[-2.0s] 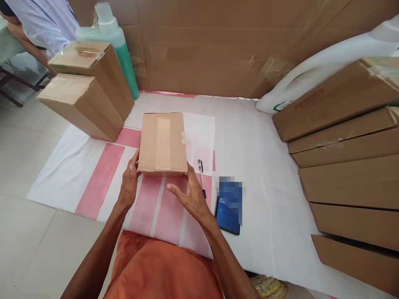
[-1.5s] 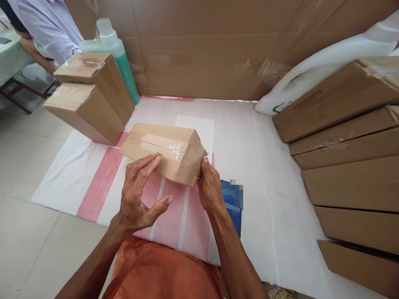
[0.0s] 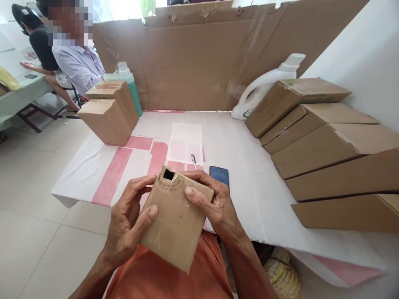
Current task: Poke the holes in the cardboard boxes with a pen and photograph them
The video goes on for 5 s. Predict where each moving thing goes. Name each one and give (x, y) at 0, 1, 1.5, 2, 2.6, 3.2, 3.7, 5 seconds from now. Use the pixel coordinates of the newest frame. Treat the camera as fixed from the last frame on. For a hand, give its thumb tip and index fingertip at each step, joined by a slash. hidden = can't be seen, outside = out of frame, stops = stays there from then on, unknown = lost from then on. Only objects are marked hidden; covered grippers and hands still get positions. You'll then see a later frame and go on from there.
taped cardboard box with a square hole: (176, 218) (184, 244) (188, 241) (188, 248) (181, 246) (181, 243) (182, 234) (149, 274)
clear pen with black grip: (194, 160) (194, 160) (198, 164) (259, 246) (230, 238) (216, 152) (191, 164) (191, 164)
black smartphone: (220, 179) (220, 179) (220, 179) (220, 179) (220, 179) (220, 179) (217, 184) (182, 255)
left hand: (155, 206)/(156, 181) (167, 203)/(172, 207) (177, 237)/(180, 201) (184, 228)/(186, 193) (182, 229)/(182, 196) (174, 226)/(173, 195) (172, 250)/(170, 189) (177, 238)/(170, 216)
right hand: (185, 188)/(179, 182) (224, 180)/(216, 189) (198, 171)/(202, 176) (226, 240)/(222, 235) (204, 231)/(196, 232) (206, 158)/(204, 166) (201, 176)/(212, 175) outside/(160, 262)

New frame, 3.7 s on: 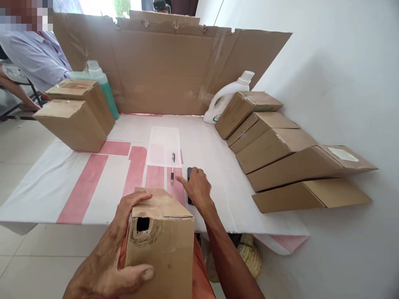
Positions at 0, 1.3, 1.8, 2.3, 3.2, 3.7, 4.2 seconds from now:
taped cardboard box with a square hole: (161, 245) outside outside (136, 260) (149, 241) (142, 202) (138, 179)
black smartphone: (194, 184) (160, 270) (162, 269) (186, 255) (206, 183) (203, 187) (203, 184)
left hand: (151, 265)/(148, 198) (156, 250)/(149, 227) (155, 251)/(149, 196) (149, 241)/(145, 193) (136, 231)/(138, 188) unknown
right hand: (179, 178)/(189, 176) outside/(139, 283) outside/(147, 248) outside/(165, 245) (210, 178)/(208, 187) (195, 204)/(199, 192) (166, 187)/(157, 172)

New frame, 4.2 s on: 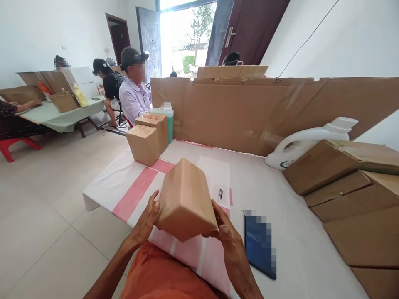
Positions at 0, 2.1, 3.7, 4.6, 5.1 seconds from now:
taped cardboard box with a square hole: (186, 201) hidden (130, 151) stops
slim printed cardboard box with a round hole: (377, 284) (377, 284) (199, 188) (176, 214) (190, 190)
left hand: (157, 200)/(163, 194) (235, 209)/(220, 171) (181, 207)/(184, 195) (155, 168)/(176, 180) (168, 187)/(171, 186)

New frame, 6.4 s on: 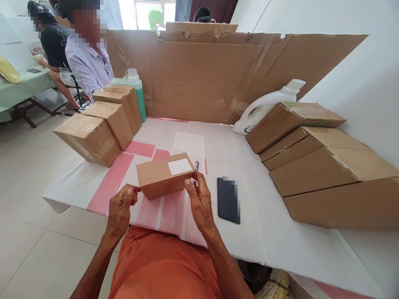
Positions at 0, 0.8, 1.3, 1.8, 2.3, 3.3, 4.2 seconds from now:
slim printed cardboard box with a round hole: (166, 175) (182, 200) (164, 209) (162, 205) (157, 209) (178, 219) (175, 215)
clear pen with black grip: (197, 169) (197, 169) (197, 169) (197, 169) (198, 172) (200, 199) (229, 168)
left hand: (132, 183)/(138, 187) (173, 203)/(169, 178) (164, 181)/(162, 178) (163, 182)/(158, 169) (154, 195)/(145, 180) (173, 205)/(162, 183) (169, 201)/(157, 184)
right hand: (188, 178)/(185, 167) (201, 189)/(196, 176) (173, 184)/(169, 180) (167, 181)/(166, 178) (190, 177)/(199, 184) (180, 192)/(178, 193) (204, 162)/(200, 167)

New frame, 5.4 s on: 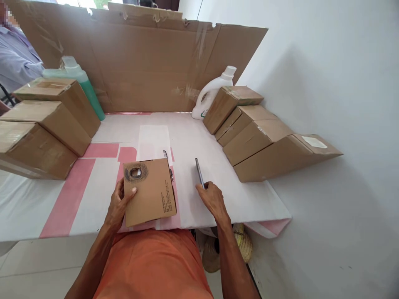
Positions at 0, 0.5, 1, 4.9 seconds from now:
black smartphone: (200, 174) (205, 185) (170, 196) (147, 207)
left hand: (137, 187)/(131, 177) (138, 191)/(135, 183) (138, 193)/(133, 182) (137, 197)/(133, 183)
right hand: (199, 186)/(200, 187) (199, 194)/(196, 193) (169, 200)/(173, 193) (166, 192)/(139, 207)

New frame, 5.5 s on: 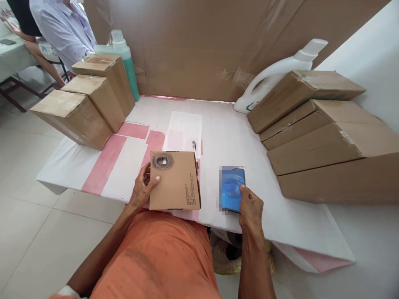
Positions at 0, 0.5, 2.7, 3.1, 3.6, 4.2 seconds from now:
slim printed cardboard box with a round hole: (175, 180) (174, 180) hidden hidden (76, 146) (76, 146)
cardboard box with a white label: (340, 180) (340, 180) (340, 180) outside (341, 154) (150, 142)
left hand: (160, 175)/(153, 163) (150, 173)/(151, 164) (208, 146)/(203, 114) (317, 163)/(298, 145) (278, 173)/(274, 155) (142, 162)/(149, 158)
right hand: (240, 183)/(240, 196) (231, 186)/(236, 181) outside outside/(348, 178) (326, 194)/(285, 180) (157, 178)/(179, 156)

